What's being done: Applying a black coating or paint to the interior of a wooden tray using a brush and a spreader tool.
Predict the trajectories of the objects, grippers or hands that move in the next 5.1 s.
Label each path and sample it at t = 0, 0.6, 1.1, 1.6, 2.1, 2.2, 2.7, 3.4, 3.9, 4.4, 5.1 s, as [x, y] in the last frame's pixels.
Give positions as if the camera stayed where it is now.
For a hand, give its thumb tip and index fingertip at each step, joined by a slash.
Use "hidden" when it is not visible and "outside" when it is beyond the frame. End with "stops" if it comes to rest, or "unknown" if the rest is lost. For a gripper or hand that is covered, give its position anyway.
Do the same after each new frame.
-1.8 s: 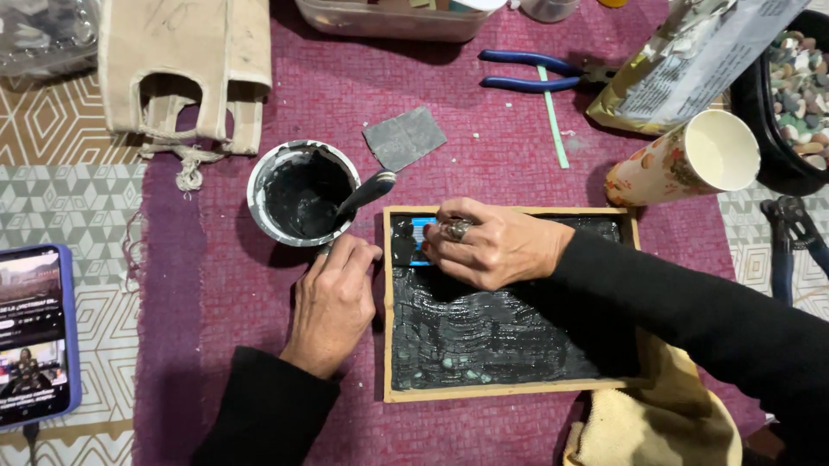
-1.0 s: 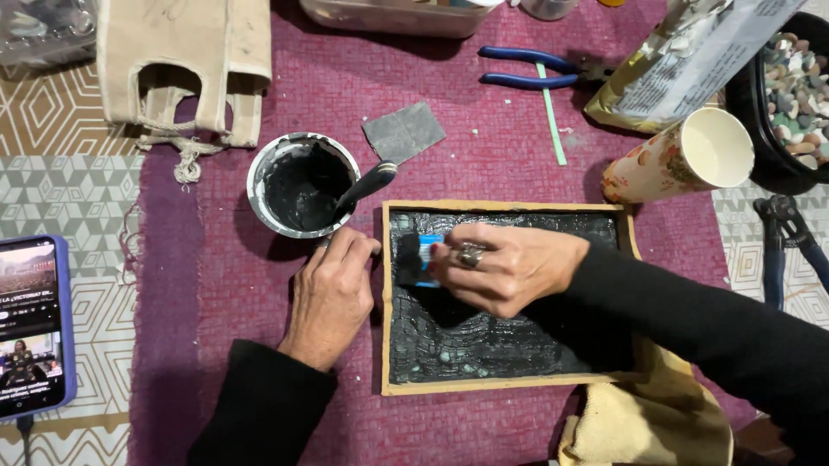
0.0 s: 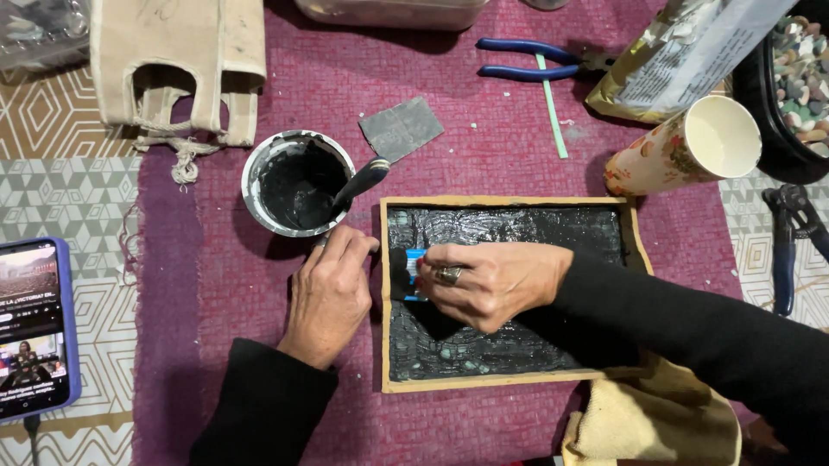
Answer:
blue plastic spreader card: [412, 274] [422, 294] [422, 305] [426, 320] [423, 335] [412, 336] [413, 336] [441, 265] [556, 241] [624, 240] [582, 260]
left hand: [354, 257]/[380, 244] [355, 258]/[378, 246] [355, 259]/[378, 247] [357, 259]/[377, 248] [362, 264]/[373, 249] [361, 264]/[373, 249] [363, 261]/[377, 249] [360, 257]/[381, 247] [375, 261]/[389, 242] stops
right hand: [435, 293]/[430, 296] [443, 315]/[443, 318] [445, 325]/[447, 332] [457, 342]/[453, 344] [466, 375]/[456, 362] [450, 377]/[445, 364] [450, 371]/[442, 360] [460, 279]/[457, 281] [582, 253]/[573, 235] [642, 252]/[648, 243] [594, 277]/[596, 262]

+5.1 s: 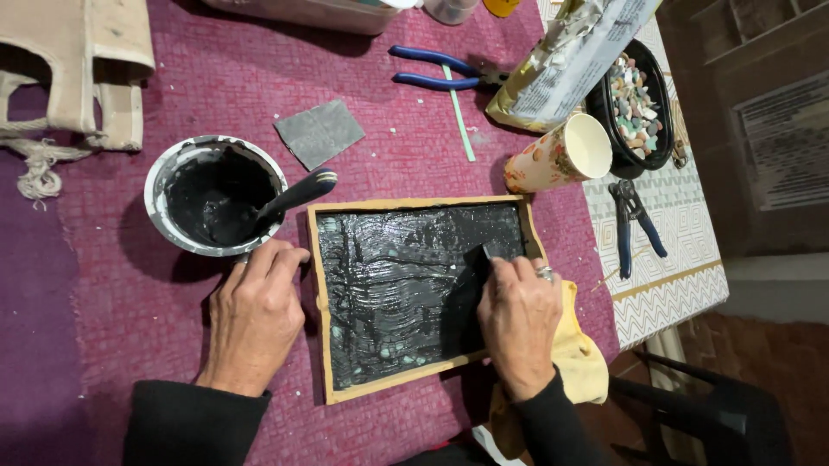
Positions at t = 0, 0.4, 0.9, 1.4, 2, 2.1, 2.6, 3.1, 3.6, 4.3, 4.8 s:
blue plastic spreader card: [483, 261] [437, 266] [362, 273] [355, 344] [346, 278] [344, 303] [358, 351] [343, 363] [342, 364] [336, 377] [342, 373]
right hand: [494, 276]/[494, 263] [441, 288]/[443, 269] [373, 304]/[366, 281] [374, 364]/[355, 342] [351, 291]/[347, 289] [347, 316]/[344, 313] [402, 382]/[370, 369] [380, 366]/[359, 363] [375, 379]/[371, 369] [379, 393]/[361, 380] [379, 385]/[369, 373]

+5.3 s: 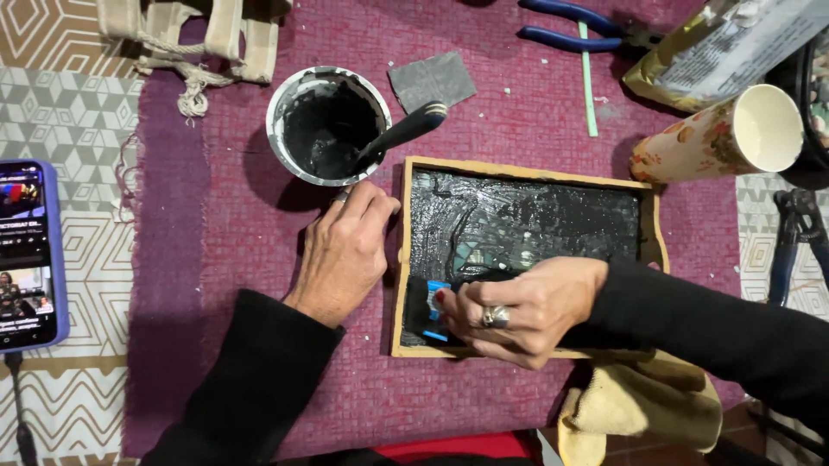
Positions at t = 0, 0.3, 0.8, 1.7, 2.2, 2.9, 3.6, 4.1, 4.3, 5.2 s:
blue plastic spreader card: [429, 309] [476, 314] [471, 270] [484, 234] [547, 271] [527, 240] [486, 208] [444, 201] [457, 201] [520, 213]
right hand: [474, 324]/[453, 316] [517, 335]/[503, 324] [509, 295]/[487, 287] [512, 255]/[486, 251] [573, 296]/[568, 304] [548, 262]/[529, 258] [506, 227]/[497, 223] [465, 215]/[456, 212] [489, 220]/[471, 215] [557, 235]/[535, 230]

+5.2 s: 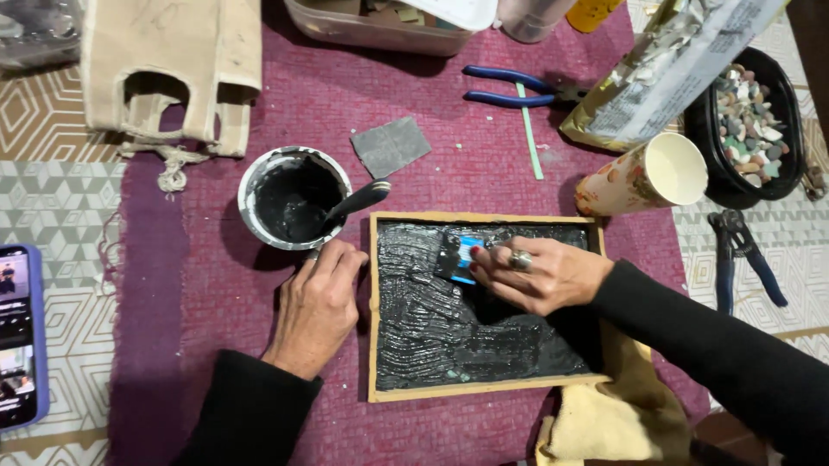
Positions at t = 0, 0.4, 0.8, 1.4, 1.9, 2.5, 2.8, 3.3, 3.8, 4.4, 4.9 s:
blue plastic spreader card: [460, 258] [519, 241] [504, 335] [523, 301] [563, 261] [561, 243] [507, 314] [550, 242] [542, 266] [518, 243] [460, 246]
right hand: [492, 275]/[476, 271] [533, 263]/[522, 258] [515, 358]/[509, 342] [526, 318]/[522, 310] [567, 280]/[564, 262] [575, 259]/[571, 251] [507, 335]/[503, 324] [565, 258]/[560, 240] [546, 287]/[542, 270] [528, 259]/[526, 247] [462, 268]/[460, 262]

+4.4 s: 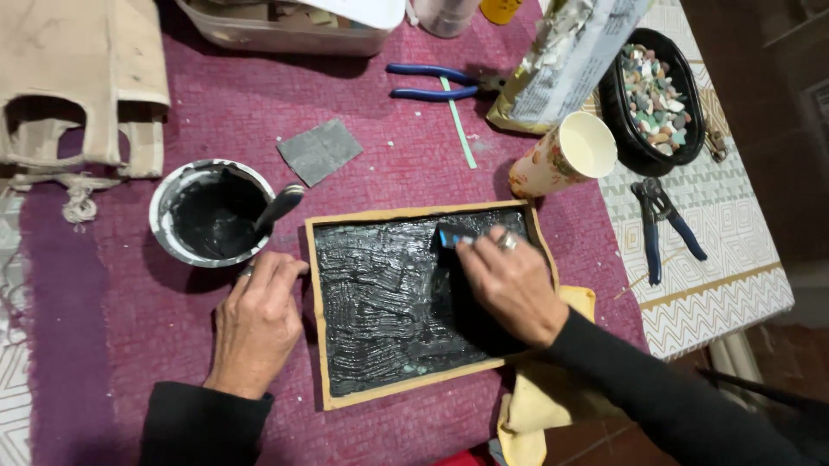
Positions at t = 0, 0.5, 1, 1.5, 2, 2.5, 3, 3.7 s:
blue plastic spreader card: [457, 237] [396, 246] [380, 265] [381, 319] [358, 246] [377, 261] [383, 257] [385, 246]
left hand: [279, 290]/[302, 264] [287, 282]/[311, 267] stops
right hand: [468, 251]/[465, 240] [399, 268]/[398, 263] [394, 288]/[388, 281] [408, 337]/[388, 323] [392, 246]/[380, 236] [397, 253]/[431, 253] [406, 257]/[440, 258] [407, 250]/[436, 255]

